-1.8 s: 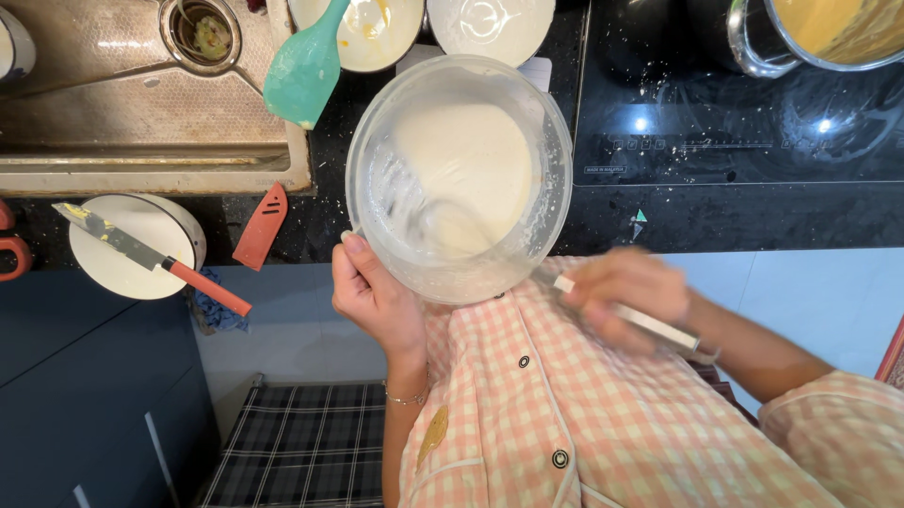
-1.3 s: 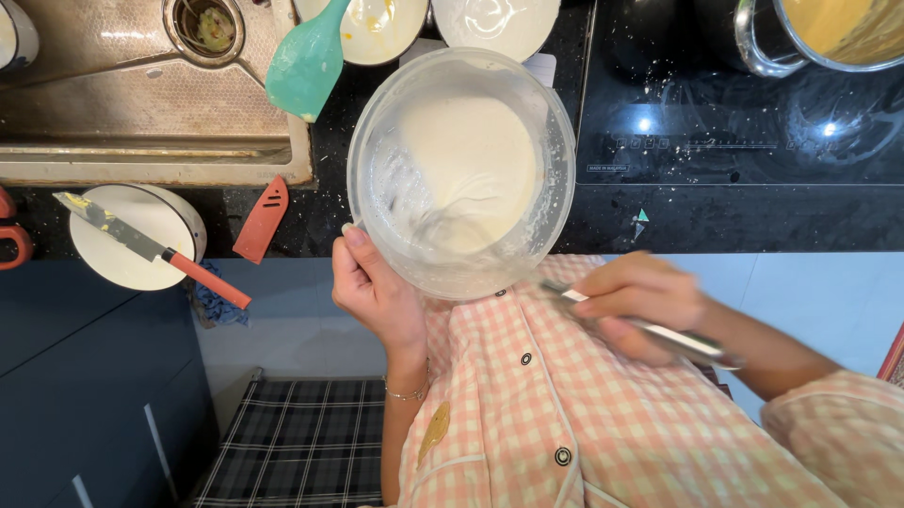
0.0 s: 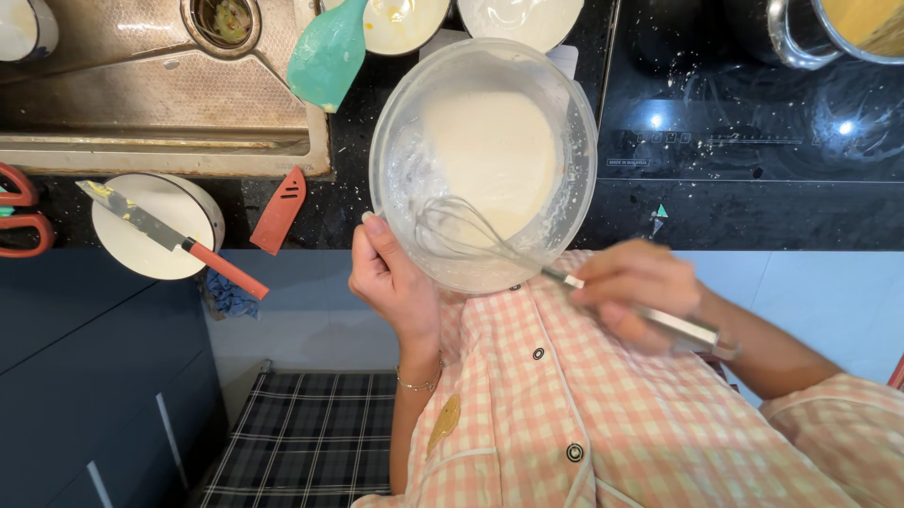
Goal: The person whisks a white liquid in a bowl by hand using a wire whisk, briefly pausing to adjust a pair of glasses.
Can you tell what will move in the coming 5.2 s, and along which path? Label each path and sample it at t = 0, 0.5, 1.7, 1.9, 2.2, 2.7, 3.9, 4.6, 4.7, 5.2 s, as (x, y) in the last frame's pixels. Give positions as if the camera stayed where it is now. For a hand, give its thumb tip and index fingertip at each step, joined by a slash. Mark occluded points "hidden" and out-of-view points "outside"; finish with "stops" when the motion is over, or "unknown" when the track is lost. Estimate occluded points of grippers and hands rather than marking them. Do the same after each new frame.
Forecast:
steel wire whisk: (572, 282) (679, 146) (659, 140) (652, 132) (655, 157) (648, 129) (652, 131) (658, 147) (665, 167) (659, 128)
right hand: (609, 305)/(588, 290) (685, 149)/(684, 140) (630, 106)/(641, 141) (630, 99)/(640, 132) (647, 115)/(656, 150) (647, 98)/(648, 129) (664, 93)/(667, 130) (652, 109)/(665, 148) (672, 114)/(668, 148) (670, 90)/(661, 120)

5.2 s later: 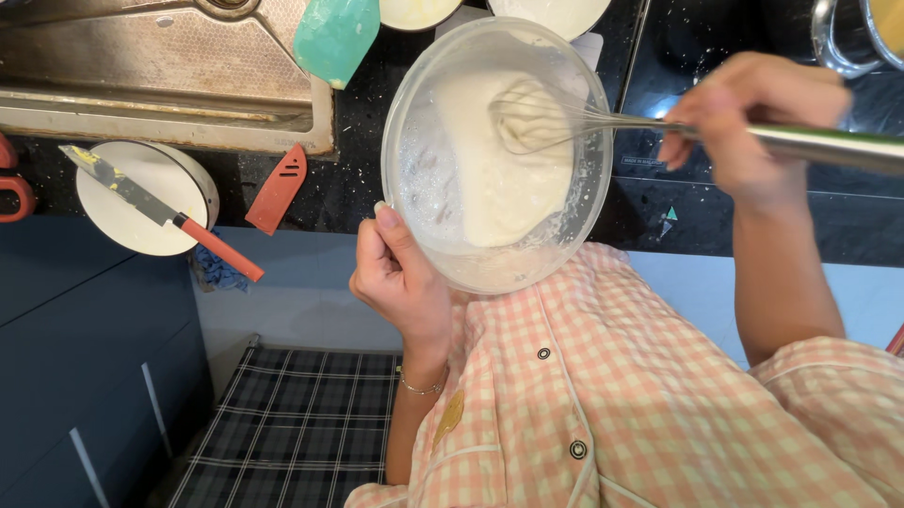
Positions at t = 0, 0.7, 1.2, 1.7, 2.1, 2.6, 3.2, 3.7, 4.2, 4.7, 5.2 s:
steel wire whisk: (692, 128) (684, 142) (696, 149) (693, 145) (688, 144) (693, 145) (685, 135) (697, 156) (685, 155) (678, 126) (679, 112)
right hand: (709, 89)/(694, 120) (701, 92)/(703, 138) (695, 91)/(699, 125) (693, 88)/(712, 134) (684, 92)/(701, 139) (705, 83)/(715, 131) (687, 86)/(707, 132) (696, 99)/(714, 146) (691, 104)/(705, 145) (690, 95)/(706, 138) (696, 83)/(710, 127)

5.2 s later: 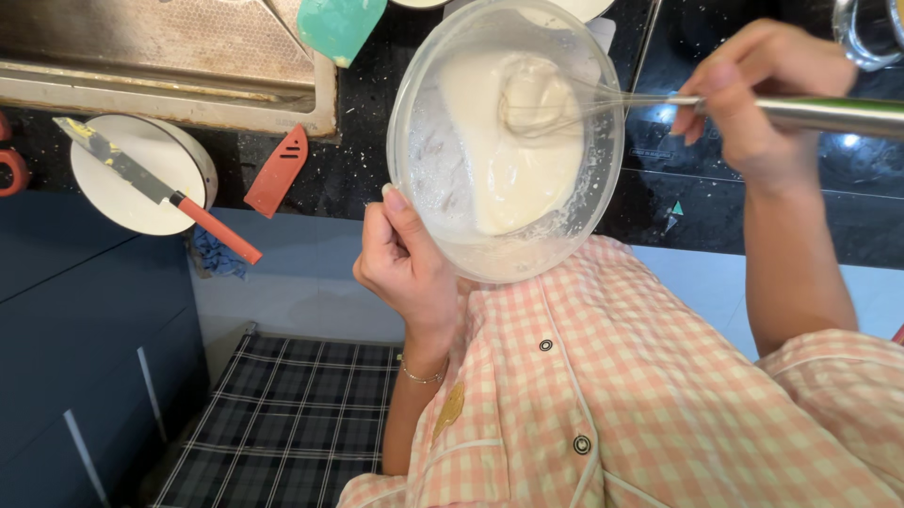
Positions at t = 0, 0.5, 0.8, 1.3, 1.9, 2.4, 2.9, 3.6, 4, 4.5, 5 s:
steel wire whisk: (696, 102) (695, 116) (703, 119) (711, 110) (713, 127) (707, 118) (700, 117) (699, 112) (712, 160) stops
right hand: (717, 71)/(728, 118) (707, 80)/(720, 127) (692, 72)/(721, 111) (686, 67)/(719, 103) (718, 90)/(727, 125) (719, 87)/(725, 125) (706, 86)/(720, 128) (711, 82)/(721, 125) (701, 110)/(721, 148) (706, 111)/(720, 149) (702, 115)/(710, 150)

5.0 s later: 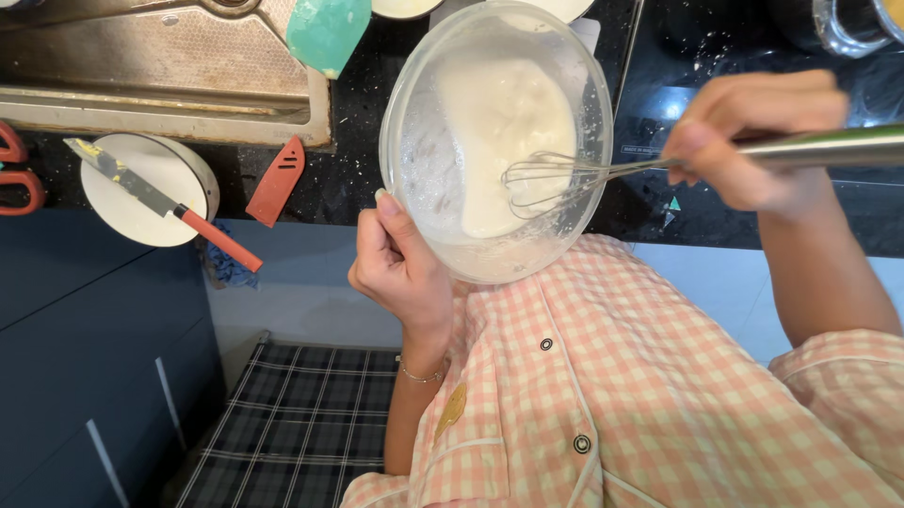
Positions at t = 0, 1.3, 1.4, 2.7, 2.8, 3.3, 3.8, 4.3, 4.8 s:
steel wire whisk: (699, 159) (656, 254) (660, 254) (584, 185) (603, 261) (684, 199) (704, 152) (695, 136) (692, 146)
right hand: (683, 109)/(694, 143) (623, 234)/(638, 243) (637, 237)/(650, 246) (579, 195)/(595, 197) (576, 256)/(592, 253) (685, 178)/(681, 191) (694, 106)/(714, 147) (684, 117)/(697, 152) (700, 118)/(722, 164)

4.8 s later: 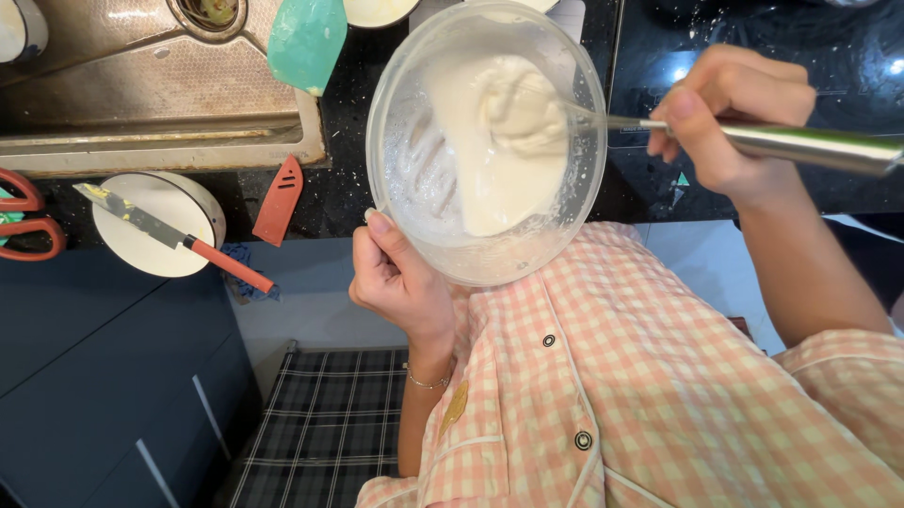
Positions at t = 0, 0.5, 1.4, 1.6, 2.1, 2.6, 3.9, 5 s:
steel wire whisk: (678, 128) (686, 145) (682, 120) (677, 114) (679, 108) (686, 129) (688, 142) (689, 158)
right hand: (682, 99)/(713, 143) (676, 106)/(699, 143) (681, 92)/(704, 136) (679, 90)/(710, 135) (686, 82)/(707, 127) (684, 91)/(706, 136) (689, 107)/(707, 148) (687, 117)/(698, 155)

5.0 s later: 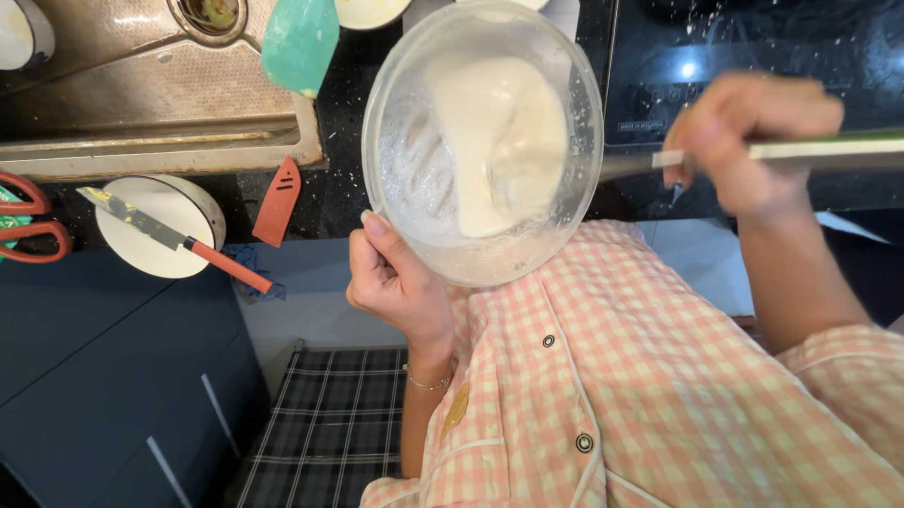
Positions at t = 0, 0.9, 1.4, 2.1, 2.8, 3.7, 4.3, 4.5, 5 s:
steel wire whisk: (685, 157) (697, 71) (685, 71) (697, 103) (695, 141) (689, 133) (691, 111) (690, 150) (665, 220)
right hand: (682, 115)/(694, 153) (674, 42)/(690, 77) (678, 51)/(685, 84) (686, 68)/(707, 111) (681, 89)/(699, 123) (692, 86)/(706, 126) (697, 64)/(701, 109) (709, 100)/(709, 139) (664, 187)/(666, 205)

